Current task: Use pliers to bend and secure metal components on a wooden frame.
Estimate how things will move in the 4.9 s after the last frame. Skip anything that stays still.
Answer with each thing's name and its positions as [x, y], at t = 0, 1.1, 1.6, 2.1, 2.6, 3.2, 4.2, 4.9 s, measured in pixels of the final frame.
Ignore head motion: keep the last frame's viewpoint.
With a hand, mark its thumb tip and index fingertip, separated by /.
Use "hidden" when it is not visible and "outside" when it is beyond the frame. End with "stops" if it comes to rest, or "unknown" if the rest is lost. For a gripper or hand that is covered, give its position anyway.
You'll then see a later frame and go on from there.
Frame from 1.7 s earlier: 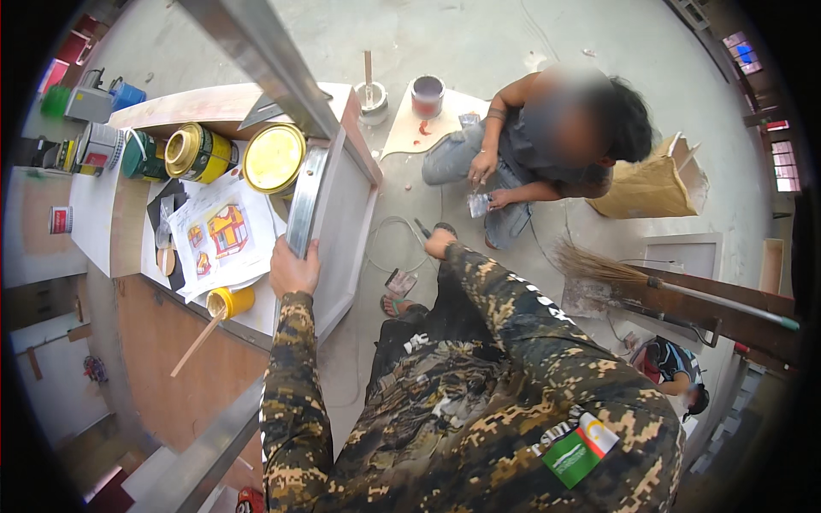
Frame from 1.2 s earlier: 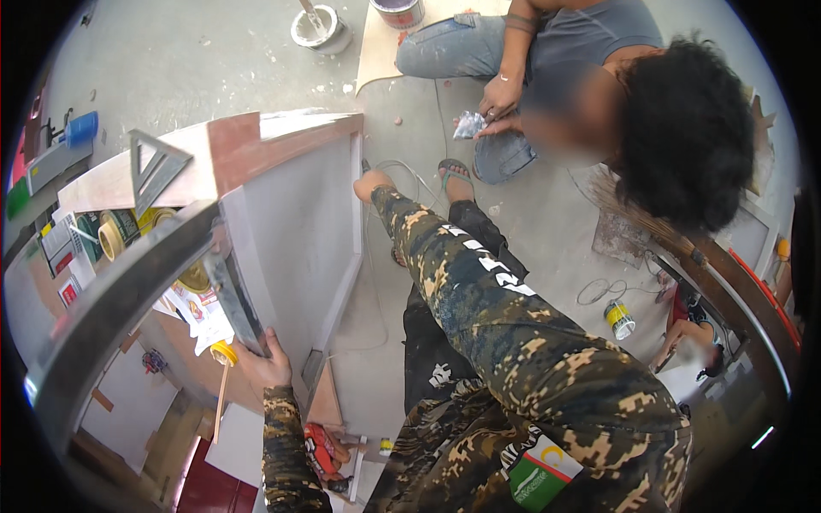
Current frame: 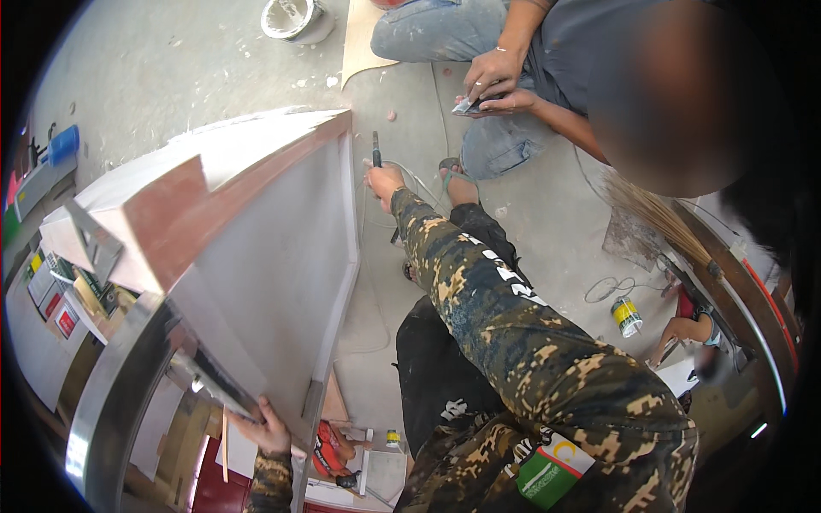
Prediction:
blue and black handled pliers: [377, 158] [412, 215] [466, 276] [496, 269] [489, 243] [505, 219] [408, 227] [400, 227]
left hand: [256, 401]/[222, 400] [231, 381]/[203, 373] [266, 307]/[239, 305] [269, 265]/[235, 270] [275, 246]/[235, 244] [253, 147]/[225, 132] [245, 178]/[235, 160] [250, 182]/[247, 179]
right hand: [365, 170]/[360, 161] [412, 228]/[417, 228] [486, 289]/[477, 281] [509, 288]/[507, 277] [494, 271]/[489, 256] [508, 245]/[507, 234] [418, 259]/[427, 258] [413, 260]/[422, 255]

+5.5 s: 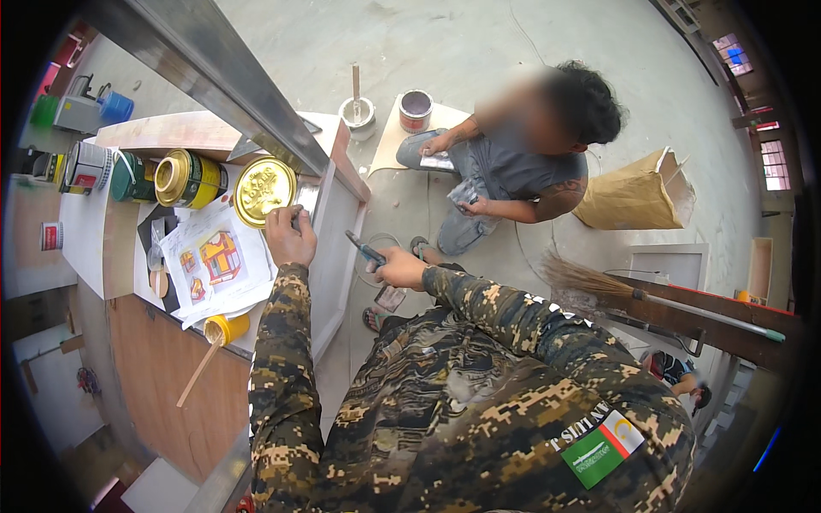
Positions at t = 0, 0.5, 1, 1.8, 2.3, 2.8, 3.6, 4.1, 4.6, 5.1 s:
blue and black handled pliers: [368, 251] [376, 232] [381, 213] [374, 229] [376, 258] [377, 227] [192, 367] [318, 236] [321, 220] [322, 219]
left hand: [302, 213]/[298, 211] [306, 238]/[276, 223] [304, 242]/[274, 218] [289, 241]/[269, 228] [298, 227]/[279, 217] [305, 201]/[293, 190] [307, 202]/[297, 187] [299, 200]/[294, 196] [314, 206]/[298, 195] [321, 196]/[301, 195]
right hand: [373, 272]/[370, 273] [372, 241]/[376, 243] [376, 221]/[380, 224] [374, 242]/[376, 247] [390, 257]/[385, 266] [370, 232]/[368, 240] [256, 376]/[212, 376] [325, 256]/[309, 252] [336, 235]/[312, 231] [339, 232]/[315, 229]

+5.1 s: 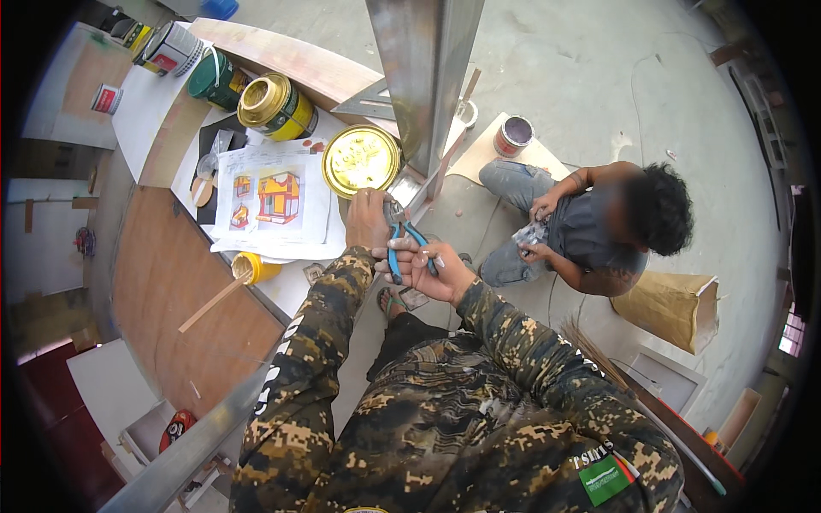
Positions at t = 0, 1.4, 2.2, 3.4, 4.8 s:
blue and black handled pliers: [403, 236] [402, 236] [422, 228] [417, 183] [409, 169]
left hand: [404, 208]/[383, 197] [399, 219]/[387, 196] [405, 215]/[392, 188] [414, 228]/[388, 206] [406, 225]/[384, 204]
right hand: [416, 256]/[391, 242] [423, 268]/[396, 252] [441, 227]/[427, 242] [424, 162]/[450, 161] [421, 160]/[404, 149]

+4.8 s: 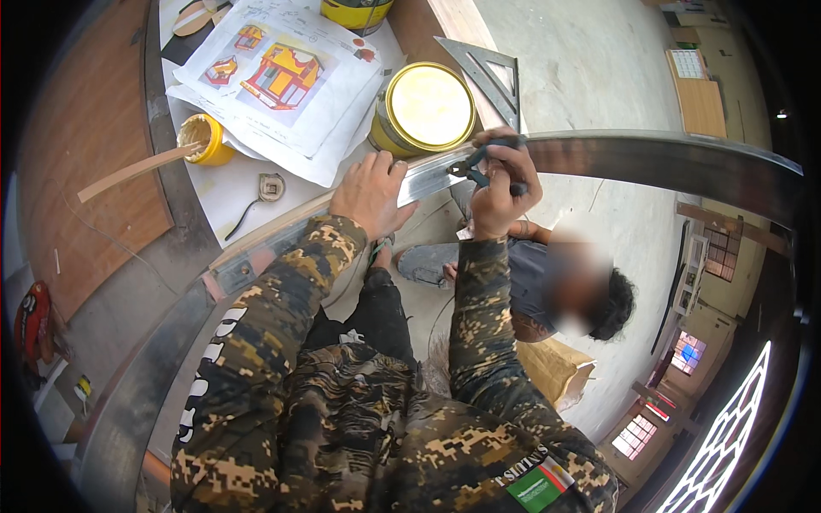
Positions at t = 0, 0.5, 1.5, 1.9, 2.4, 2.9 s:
right hand: [500, 166]/[500, 147] [481, 158]/[480, 146] [481, 154]/[487, 133] [518, 170]/[509, 154] [492, 175]/[504, 141] [487, 166]/[500, 118]

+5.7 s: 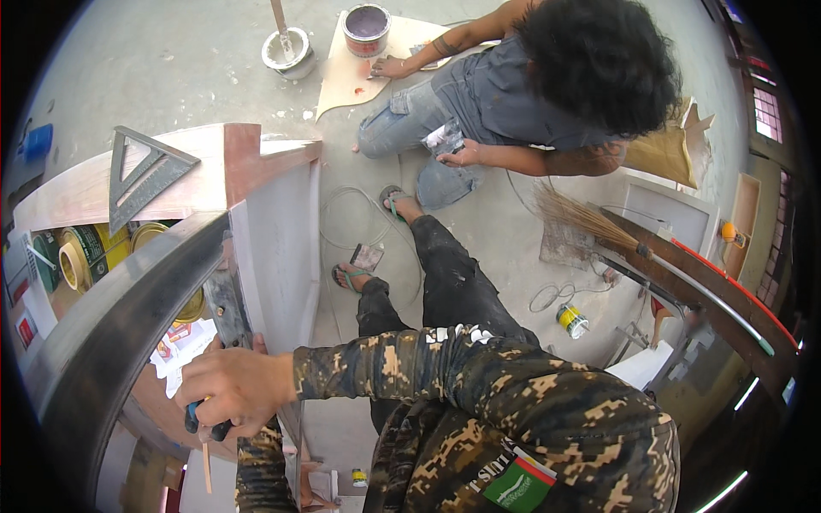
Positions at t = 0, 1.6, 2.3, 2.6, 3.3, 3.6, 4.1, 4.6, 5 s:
blue and black handled pliers: [203, 417] [214, 328] [224, 282] [226, 306] [227, 310] [226, 323] [235, 351] [240, 362] [240, 359]
right hand: [219, 436]/[219, 421] [235, 341]/[198, 345] [247, 289]/[203, 294] [247, 311]/[208, 319] [249, 320]/[207, 329] [246, 337]/[209, 341] [243, 370]/[230, 364] [249, 382]/[240, 374] [240, 380]/[233, 371]

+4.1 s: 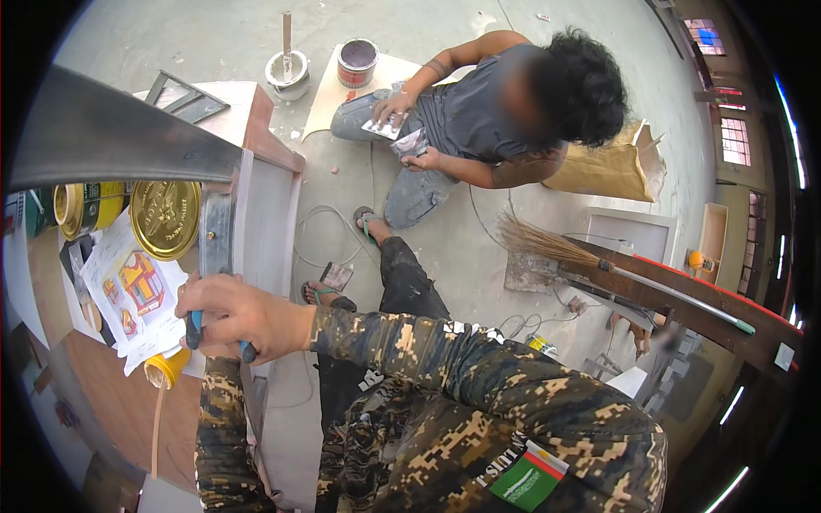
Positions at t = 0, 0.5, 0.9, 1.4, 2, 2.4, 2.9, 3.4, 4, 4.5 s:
blue and black handled pliers: [212, 332] [217, 344] [218, 339] [441, 203] [238, 229] [253, 180] [224, 192] [223, 177] [188, 209] [176, 228]
left hand: [231, 284]/[215, 274] [221, 296]/[210, 284] [222, 310]/[212, 294] [241, 270]/[205, 266] [254, 251]/[219, 240] [259, 248]/[228, 235] [259, 251]/[226, 238] [258, 249]/[223, 239] [256, 254]/[222, 243] [258, 257]/[221, 245]
right hand: [217, 358]/[204, 346] [225, 370]/[215, 357] [215, 365]/[208, 352] [392, 222]/[405, 165] [245, 258]/[200, 211] [264, 177]/[231, 129] [233, 199]/[192, 160] [218, 197]/[214, 164] [198, 232]/[162, 182] [188, 249]/[150, 224]

